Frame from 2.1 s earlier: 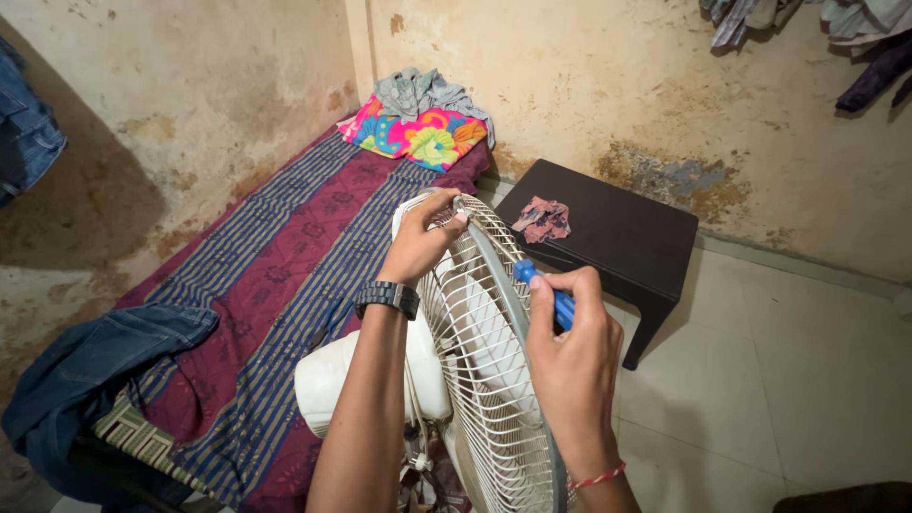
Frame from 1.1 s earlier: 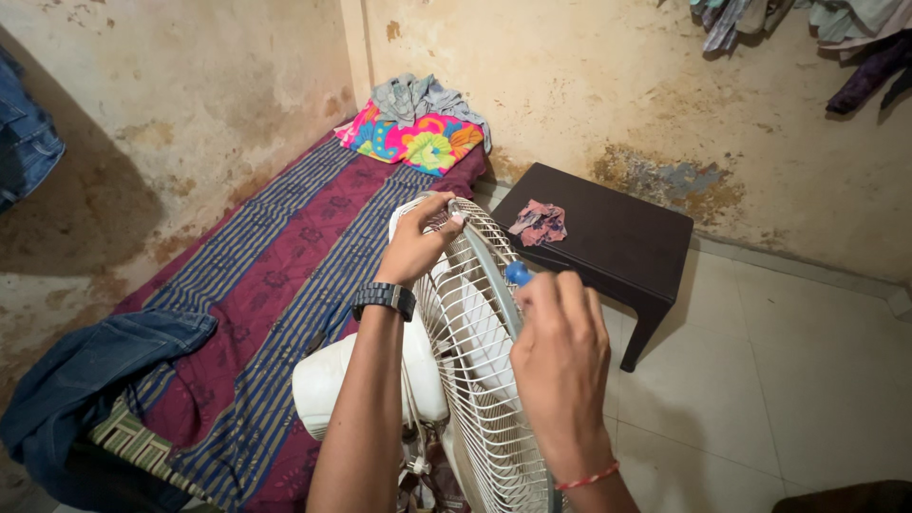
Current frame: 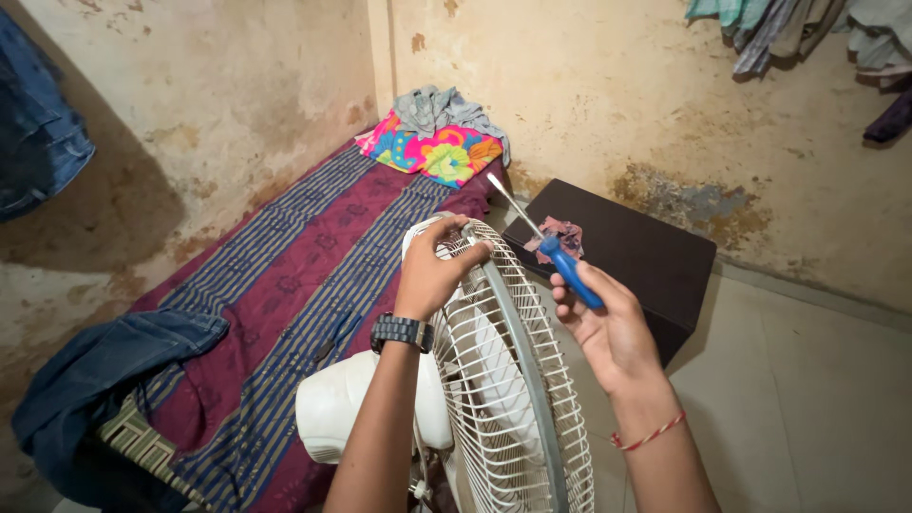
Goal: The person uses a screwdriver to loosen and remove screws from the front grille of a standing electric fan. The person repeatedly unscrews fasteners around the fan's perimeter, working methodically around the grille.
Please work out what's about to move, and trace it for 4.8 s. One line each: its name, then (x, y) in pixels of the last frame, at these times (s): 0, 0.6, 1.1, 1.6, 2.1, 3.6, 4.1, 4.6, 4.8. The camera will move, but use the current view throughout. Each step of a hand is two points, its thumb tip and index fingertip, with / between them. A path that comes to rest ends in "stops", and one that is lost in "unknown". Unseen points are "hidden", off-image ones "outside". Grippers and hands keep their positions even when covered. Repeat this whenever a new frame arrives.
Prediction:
blue-handled screwdriver: (550, 247) (567, 211) (542, 279) (539, 318) (533, 314) (549, 291) (550, 296) (540, 296) (537, 299)
white standing electric fan: (470, 379) (462, 358) (459, 357) (464, 375) (462, 385) (471, 381) (468, 376) stops
left hand: (485, 252)/(464, 226) (478, 261)/(465, 224) (471, 255)/(466, 226) (473, 252)/(465, 221) (473, 251)/(464, 219) (503, 281)/(460, 214) (506, 275)/(477, 214) (506, 277)/(449, 200) (504, 276)/(461, 208)
right hand: (583, 271)/(565, 263) (637, 171)/(593, 184) (573, 303)/(548, 282) (550, 352)/(548, 326) (550, 339)/(546, 311) (561, 298)/(553, 280) (565, 300)/(555, 284) (543, 311)/(539, 288) (539, 318)/(536, 293)

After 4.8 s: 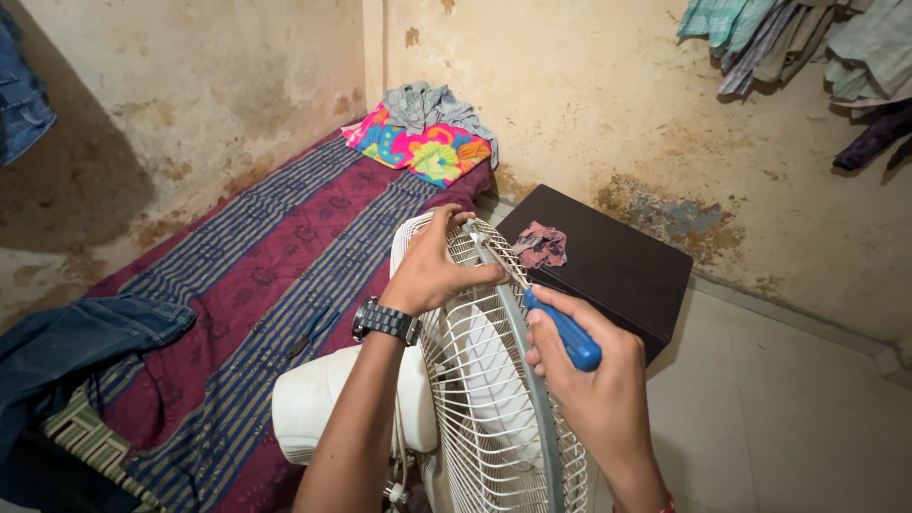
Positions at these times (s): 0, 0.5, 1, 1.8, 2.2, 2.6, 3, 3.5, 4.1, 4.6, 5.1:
blue-handled screwdriver: (534, 298) (538, 304) (534, 295) (540, 298) (537, 289) (543, 285) (551, 298) (576, 293) (560, 301) (549, 311) (568, 308)
white standing electric fan: (455, 376) (452, 376) (446, 359) (454, 362) (454, 369) (460, 388) stops
left hand: (499, 274)/(456, 202) (504, 305)/(455, 215) (499, 290)/(452, 213) (500, 291)/(456, 213) (499, 286)/(453, 212) (500, 281)/(454, 212) (498, 272)/(460, 204) (501, 275)/(459, 205) stops
right hand: (536, 318)/(533, 291) (549, 309)/(542, 292) (553, 300)/(542, 291) (539, 332)/(532, 303) (538, 301)/(527, 288) (554, 289)/(562, 287) (556, 308)/(572, 294) (582, 314)/(585, 295) (561, 300)/(564, 305) (552, 309)/(570, 287) (559, 316)/(552, 300)

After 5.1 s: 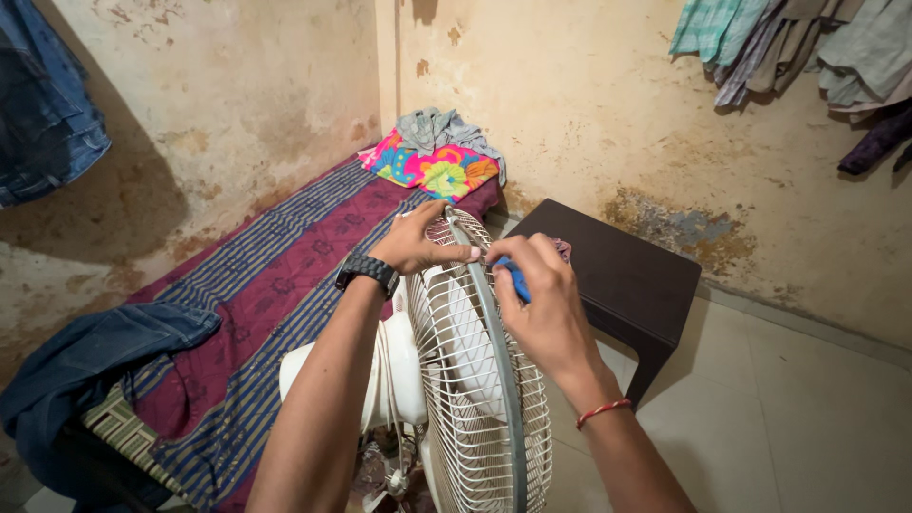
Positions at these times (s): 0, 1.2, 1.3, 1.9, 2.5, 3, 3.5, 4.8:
left hand: (470, 258)/(438, 203) (477, 259)/(445, 203) (478, 258)/(446, 202) (477, 255)/(444, 200) (477, 256)/(445, 198) (478, 255)/(446, 198) (479, 255)/(447, 199) (449, 204)/(440, 194)
right hand: (497, 272)/(490, 258) (513, 286)/(504, 277) (518, 292)/(503, 280) (503, 264)/(505, 218) (517, 277)/(509, 260) (499, 272)/(508, 247) (533, 276)/(518, 272) (524, 278)/(513, 267)

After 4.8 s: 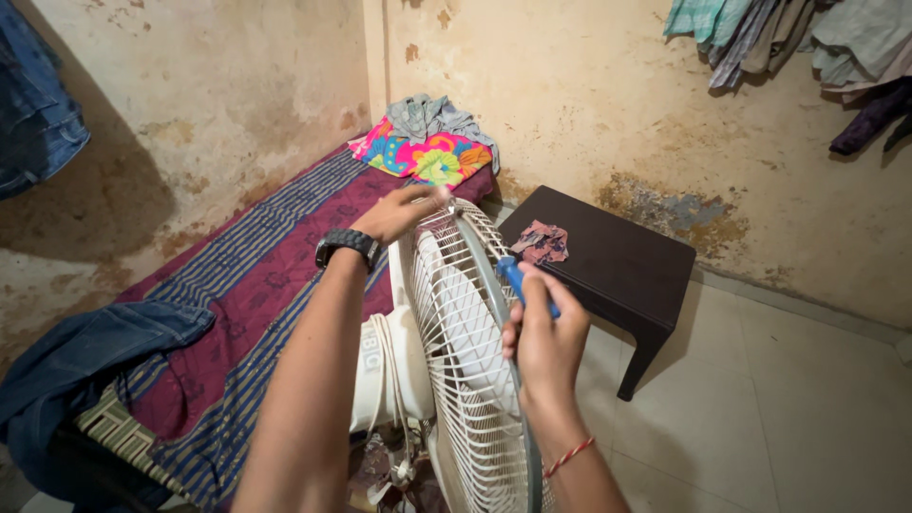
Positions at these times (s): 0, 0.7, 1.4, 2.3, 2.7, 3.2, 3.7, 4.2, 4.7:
blue-handled screwdriver: (509, 266) (501, 262) (500, 264) (501, 260) (500, 260) (505, 258) (503, 250) stops
left hand: (444, 200)/(432, 190) (441, 192)/(442, 201) (445, 188)/(440, 192) (441, 181)/(439, 190) stops
right hand: (527, 275)/(513, 264) (519, 272)/(507, 264) (502, 276)/(534, 279) (528, 274)/(543, 283) (517, 278)/(538, 278) (521, 284)/(537, 277) (519, 274)/(534, 267) stops

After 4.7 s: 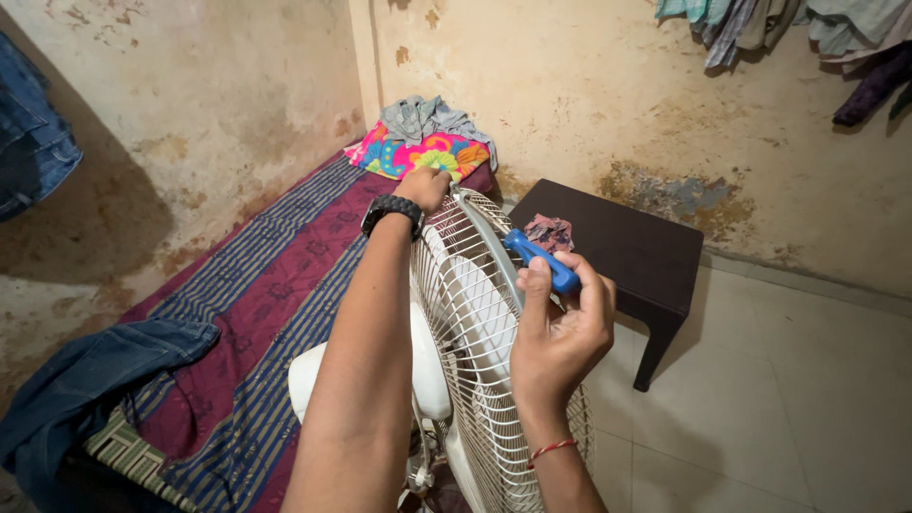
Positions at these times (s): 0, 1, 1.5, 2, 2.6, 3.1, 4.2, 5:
blue-handled screwdriver: (516, 241) (520, 242) (520, 241) (516, 242) (523, 244) (525, 241) (516, 269) (499, 282)
white standing electric fan: (463, 361) (462, 360) (464, 361) (462, 361) (460, 362) (464, 360) (460, 368) (437, 389)
left hand: (446, 173)/(443, 183) (446, 174)/(442, 184) (446, 175)/(441, 184) (448, 174)/(442, 185) (446, 176)/(444, 186) (449, 175)/(445, 188) (449, 184)/(449, 195) (479, 280)/(432, 201)
right hand: (539, 264)/(555, 255) (540, 264)/(566, 257) (538, 261)/(560, 253) (531, 268)/(553, 253) (543, 265)/(569, 248) (548, 266)/(570, 252) (524, 304)/(531, 289) (505, 291)/(489, 286)

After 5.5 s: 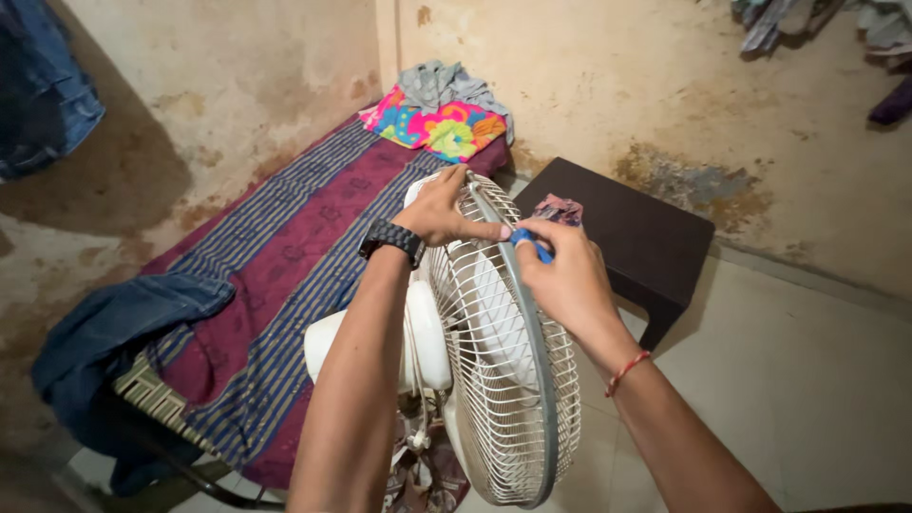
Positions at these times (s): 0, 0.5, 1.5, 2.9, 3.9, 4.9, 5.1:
blue-handled screwdriver: (522, 238) (517, 240) (512, 238) (527, 240) (527, 217) (505, 243) (501, 265)
right hand: (525, 246)/(521, 235) (524, 262)/(514, 242) (522, 264)/(512, 235) (531, 244)/(521, 230) (534, 214)/(533, 229) (526, 223)/(517, 219) (524, 241)/(529, 243)

